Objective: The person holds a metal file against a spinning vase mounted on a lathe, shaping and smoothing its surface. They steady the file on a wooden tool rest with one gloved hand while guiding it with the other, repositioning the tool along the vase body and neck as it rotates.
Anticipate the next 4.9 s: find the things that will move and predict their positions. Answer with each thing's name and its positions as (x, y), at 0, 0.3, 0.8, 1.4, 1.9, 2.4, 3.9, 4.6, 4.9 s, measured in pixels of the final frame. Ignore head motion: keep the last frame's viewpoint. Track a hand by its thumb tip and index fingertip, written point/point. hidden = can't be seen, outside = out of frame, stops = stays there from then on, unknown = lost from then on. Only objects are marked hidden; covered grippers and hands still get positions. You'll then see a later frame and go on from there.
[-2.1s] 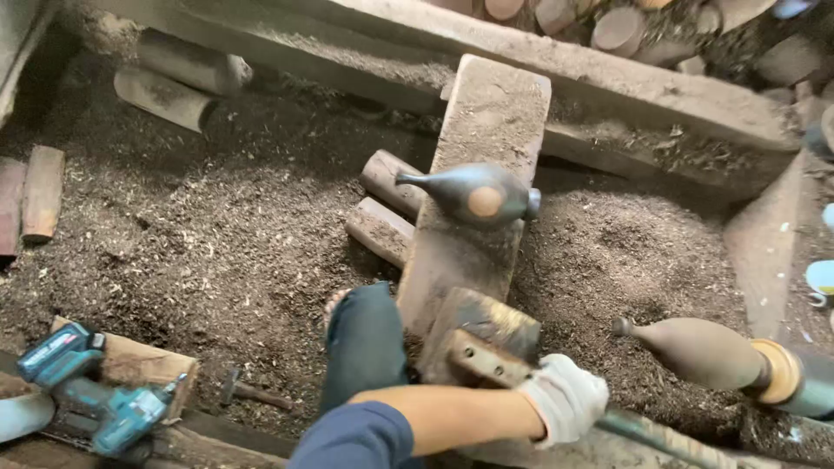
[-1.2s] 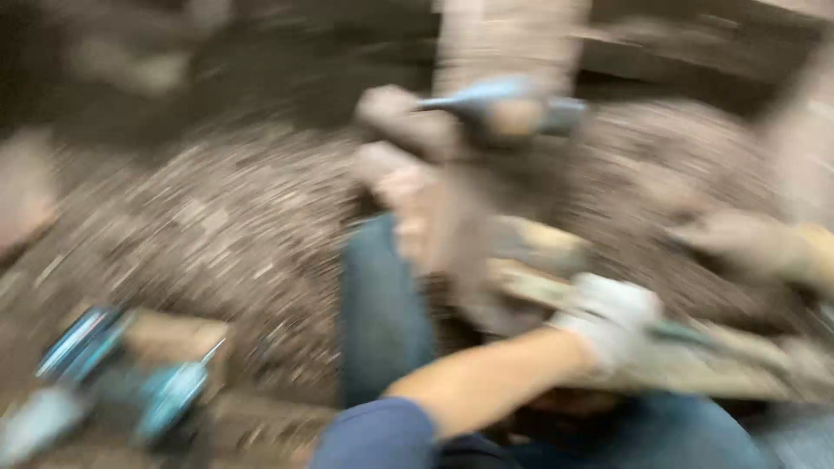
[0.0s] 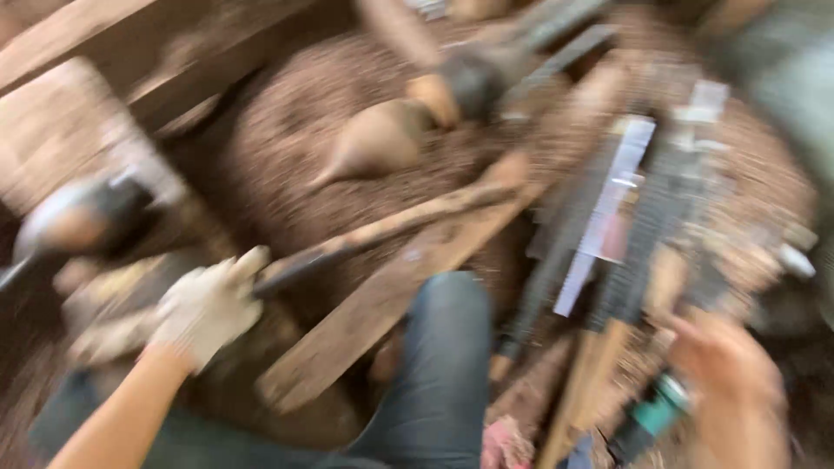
metal file with taped wooden handle: hidden hidden (450, 286) (434, 240) (412, 222) stops
long wooden tool rest with three holes: (289, 270) (314, 262) (285, 252) (276, 252) (276, 259) stops
left hand: (250, 298)/(262, 265) (279, 296)/(275, 268) (295, 244)/(291, 232) (357, 194)/(357, 176) (344, 193)/(340, 181) stops
right hand: (697, 346)/(687, 344) (719, 310)/(712, 291) (487, 349)/(471, 289) (490, 264)/(477, 272) (478, 267)/(451, 237) (471, 259)/(446, 236) (465, 285)/(439, 234) (472, 280)/(441, 237) (480, 272)/(449, 240)

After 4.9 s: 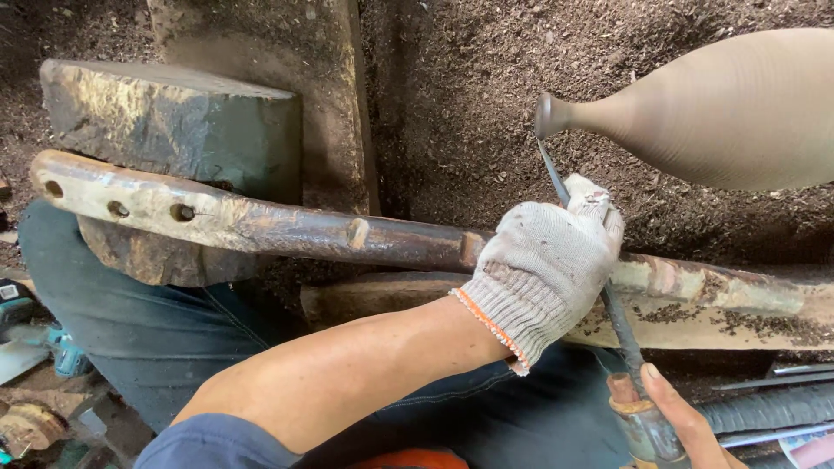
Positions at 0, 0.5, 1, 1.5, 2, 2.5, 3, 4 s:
metal file with taped wooden handle: (624, 336) (618, 334) (613, 336) (598, 346) (595, 342) (585, 343) (584, 348) (588, 356)
left hand: (589, 240)/(592, 210) (589, 238)/(593, 212) (589, 239)/(602, 197) (596, 238)/(599, 212) (574, 277)/(573, 246) (567, 281)/(574, 244) (580, 274)/(587, 244) (600, 271)/(610, 244)
right hand: (636, 440)/(646, 378) (617, 453)/(642, 372) (597, 452)/(641, 373) (563, 460)/(612, 378) (571, 455)/(612, 372) (546, 449)/(594, 363) (536, 456)/(594, 373) (529, 463)/(594, 383)

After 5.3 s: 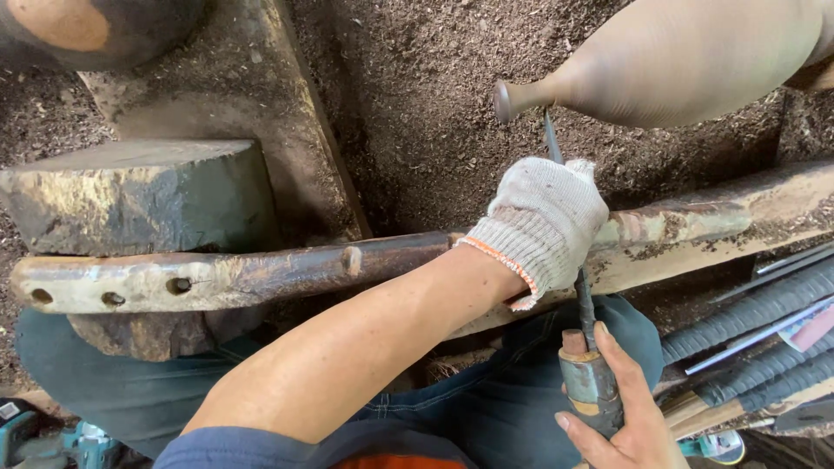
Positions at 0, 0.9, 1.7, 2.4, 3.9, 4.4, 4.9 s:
metal file with taped wooden handle: (585, 307) (580, 322) (593, 332) (591, 326) (605, 291) (611, 303) (613, 322)
long wooden tool rest with three holes: (391, 257) (390, 263) (401, 252) (413, 254) (415, 235) (412, 249) (413, 257)
left hand: (562, 238)/(564, 210) (576, 236)/(580, 218) (587, 248)/(599, 216) (590, 246)/(598, 213) (590, 230)/(598, 210) (598, 234)/(605, 216) (600, 251)/(613, 229)
right hand: (563, 417)/(600, 332) (540, 432)/(593, 341) (597, 455)/(596, 385) (613, 398)/(575, 405) (607, 394)/(606, 345) (642, 384)/(594, 378) (643, 398)/(593, 406)

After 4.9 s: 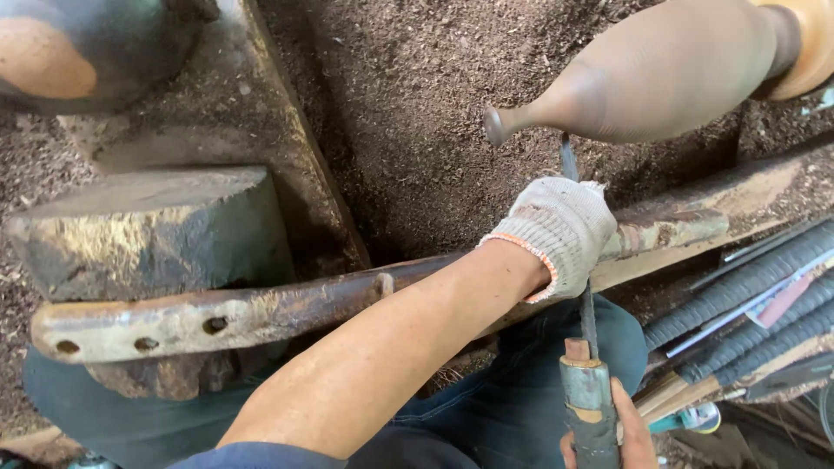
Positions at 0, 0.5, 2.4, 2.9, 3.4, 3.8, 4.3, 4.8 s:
metal file with taped wooden handle: (588, 318) (588, 327) hidden hidden (629, 369) (561, 307) (571, 308) (587, 319)
long wooden tool rest with three holes: (401, 276) (399, 278) (446, 265) (445, 276) (453, 281) (456, 274) (463, 272) (452, 274)
left hand: (574, 260)/(583, 237) (574, 265)/(589, 243) (504, 303)/(475, 253) (513, 318)/(505, 293) (630, 300)/(677, 271) (595, 276)/(603, 241) (598, 277)/(594, 248) (598, 277)/(597, 249)
right hand: (617, 381)/(574, 392) (612, 399)/(565, 412) unknown

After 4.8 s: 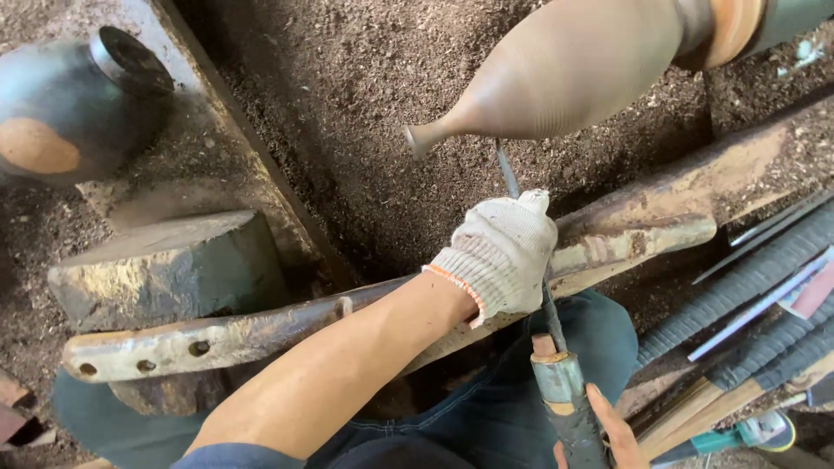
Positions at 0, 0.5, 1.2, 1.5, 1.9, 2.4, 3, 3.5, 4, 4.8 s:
metal file with taped wooden handle: (553, 320) (545, 327) (560, 320) (568, 303) (562, 289) (562, 300) (551, 314) (545, 332) (600, 332) (608, 304)
long wooden tool rest with three holes: (387, 293) (386, 293) (377, 295) (389, 292) (393, 282) (394, 288) (380, 292) (368, 299) (421, 278) (446, 280)
left hand: (529, 279)/(525, 251) (522, 283)/(525, 254) (527, 280)/(529, 235) (528, 273)/(524, 220) (531, 268)/(522, 229) (532, 276)/(528, 221) (524, 278)/(526, 253) (528, 290)/(554, 248) (592, 249)/(603, 228) (601, 277)/(576, 208)
right hand: (560, 435)/(600, 390) (573, 441)/(553, 414) (602, 405)/(568, 404) (617, 369)/(581, 380) (599, 363)/(592, 345) (610, 357)/(570, 373) (553, 463)/(586, 382) outside/(575, 396) (633, 401)/(608, 397) (641, 408)/(640, 362)

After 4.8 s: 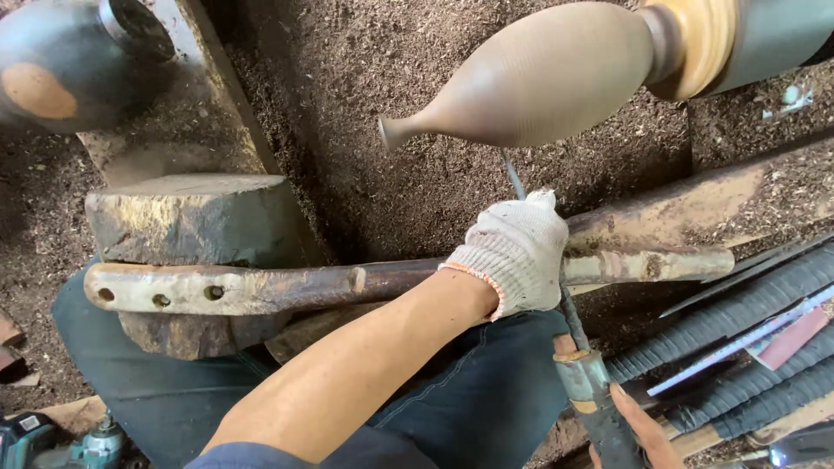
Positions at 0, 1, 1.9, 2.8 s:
metal file with taped wooden handle: (573, 323) (561, 340) (584, 320) (577, 328)
left hand: (552, 290)/(538, 221) (536, 292)/(544, 263) (545, 277)/(547, 238) (542, 283)/(549, 253)
right hand: (603, 435)/(609, 388) (572, 457)/(571, 432) (633, 413)/(608, 399) (620, 438)/(598, 405)

